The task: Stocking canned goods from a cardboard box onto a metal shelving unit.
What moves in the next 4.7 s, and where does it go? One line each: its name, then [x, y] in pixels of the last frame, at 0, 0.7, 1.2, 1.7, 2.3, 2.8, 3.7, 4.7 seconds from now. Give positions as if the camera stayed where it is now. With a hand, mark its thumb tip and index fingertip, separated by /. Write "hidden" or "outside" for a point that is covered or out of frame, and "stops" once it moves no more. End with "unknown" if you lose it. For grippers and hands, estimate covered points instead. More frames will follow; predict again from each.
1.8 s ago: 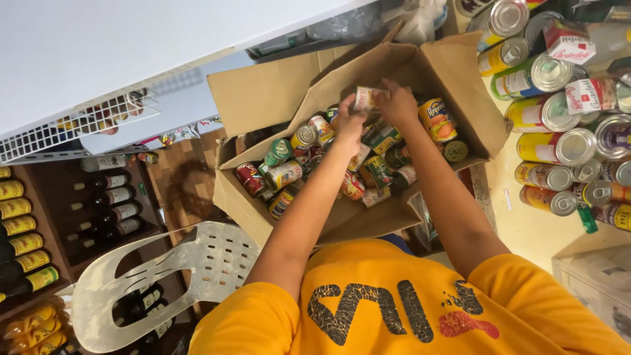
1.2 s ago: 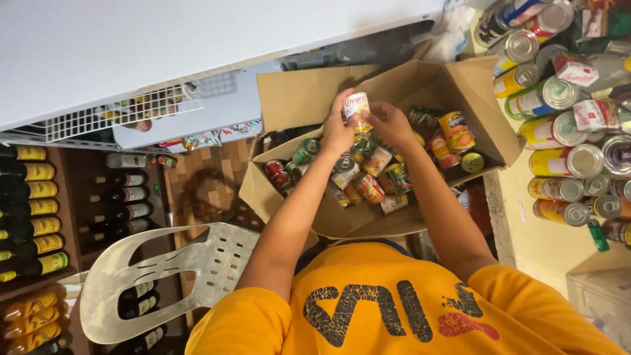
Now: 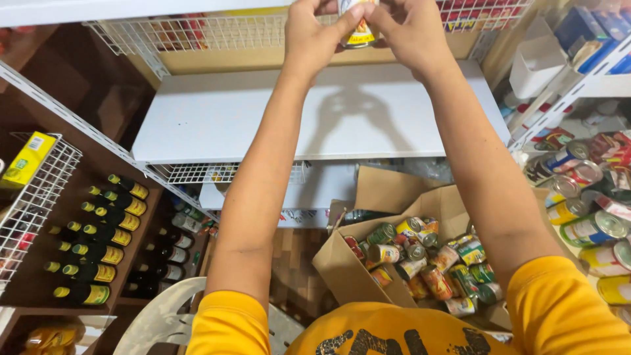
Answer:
white Century Tuna can: [358, 20] outside outside outside outside outside outside outside
left hand: [361, 10]/outside outside outside outside outside outside outside [451, 211]/[451, 205]
right hand: [366, 9]/[368, 10] outside outside outside outside outside outside [482, 198]/[484, 193]

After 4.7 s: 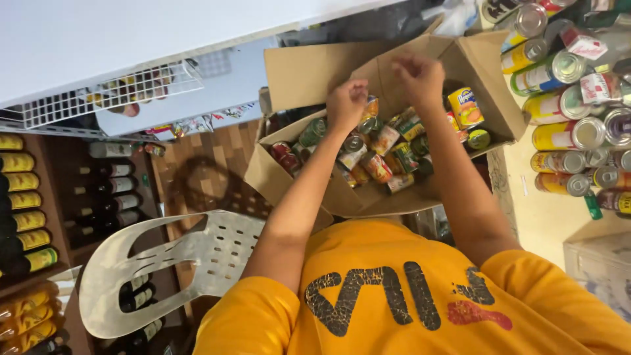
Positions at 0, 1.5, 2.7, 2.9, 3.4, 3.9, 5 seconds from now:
yellow and blue Argentina can: hidden [337, 122] [336, 55] outside outside outside outside
left hand: [364, 89]/[364, 82] [328, 146]/[325, 130] [334, 69]/[320, 46] [327, 14]/outside outside outside outside
right hand: [394, 66]/[396, 58] [342, 137]/[341, 106] [342, 54]/[335, 43] [330, 2]/outside outside outside outside

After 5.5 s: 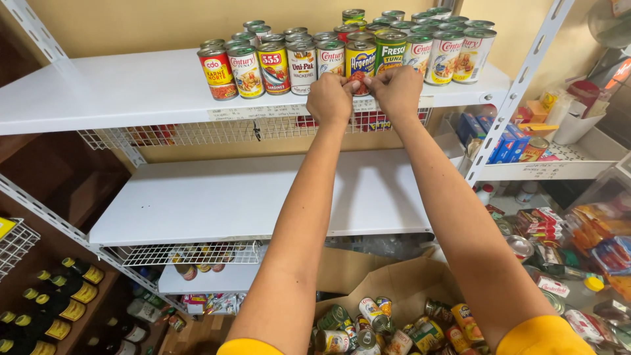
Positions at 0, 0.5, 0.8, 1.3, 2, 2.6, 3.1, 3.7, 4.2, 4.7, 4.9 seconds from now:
white Century Tuna can: [371, 311] [371, 311] [371, 311] [371, 311] [388, 312] [383, 316] [382, 315] [383, 295] [356, 275] [296, 217] [261, 181]
left hand: [359, 82]/[348, 85] [359, 85]/[348, 90] [360, 84]/[352, 87] [367, 213]/[363, 207] [376, 327]/[376, 319] [380, 327]/[374, 322] [374, 315]/[378, 326] [381, 301]/[375, 290] [358, 276]/[355, 265] [305, 216]/[302, 201] [280, 180]/[276, 161]
right hand: [366, 78]/[375, 81] [366, 80]/[378, 85] [375, 80]/[382, 80] [383, 205]/[384, 197] [394, 316]/[399, 307] [382, 329]/[393, 313] [382, 327]/[392, 312] [389, 298]/[386, 290] [365, 275]/[361, 266] [315, 212]/[314, 203] [288, 176]/[290, 159]

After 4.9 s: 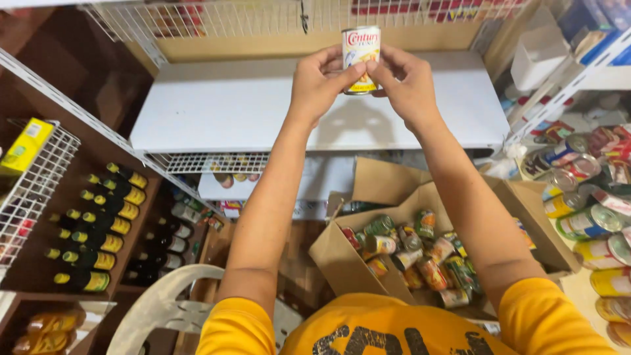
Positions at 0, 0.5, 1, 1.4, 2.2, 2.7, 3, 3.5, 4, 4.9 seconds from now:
white Century Tuna can: [361, 60] outside outside outside outside outside outside outside hidden hidden
left hand: [360, 69]/[352, 48] outside outside outside outside outside outside [304, 15]/outside [397, 151]/[395, 138] [428, 231]/[427, 225]
right hand: [370, 64]/[371, 45] outside outside outside outside outside outside [321, 14]/outside [419, 122]/[421, 115] [451, 237]/[455, 232]

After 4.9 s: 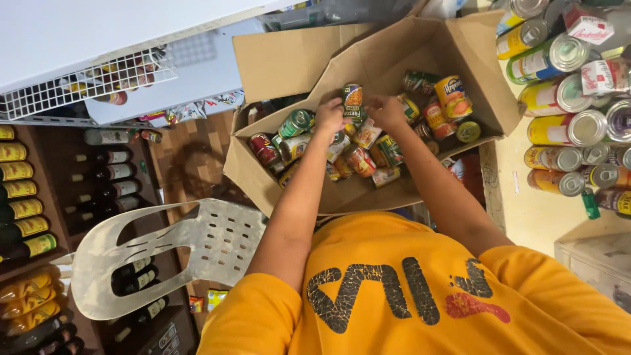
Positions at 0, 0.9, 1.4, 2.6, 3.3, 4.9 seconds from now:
green Fresca Tuna can: [353, 102] [352, 101] [353, 104] [332, 95] [276, 13] outside
left hand: [342, 107]/[343, 99] [343, 114]/[346, 109] [335, 104]/[333, 92] [332, 103]/[333, 89] [281, 26]/[285, 11] unknown
right hand: [365, 109]/[370, 101] [347, 120]/[361, 115] [356, 107]/[368, 97] [338, 101]/[333, 91] [289, 17]/outside unknown

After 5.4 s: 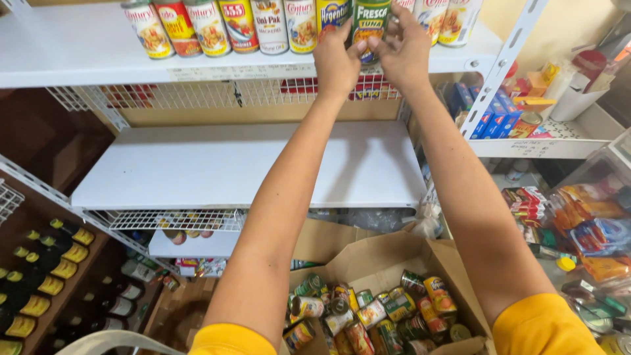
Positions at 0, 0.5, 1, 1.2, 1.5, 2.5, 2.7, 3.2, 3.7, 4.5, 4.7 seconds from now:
left hand: [363, 40]/[352, 16] [363, 42]/[347, 25] [355, 40]/[345, 42] [356, 41]/[346, 41] [353, 42]/[345, 39] [359, 106]/[356, 91] [358, 190]/[355, 177] [308, 286]/[311, 279] [305, 301]/[306, 292] [316, 302]/[309, 287] [318, 301]/[311, 285]
right hand: [370, 40]/[386, 4] [369, 38]/[383, 11] [362, 37]/[376, 33] [362, 38]/[375, 36] [364, 42]/[381, 31] [367, 117]/[376, 100] [374, 197]/[377, 187] [364, 284]/[364, 277] [330, 309]/[333, 287] [321, 300]/[333, 283] [320, 297]/[332, 285]

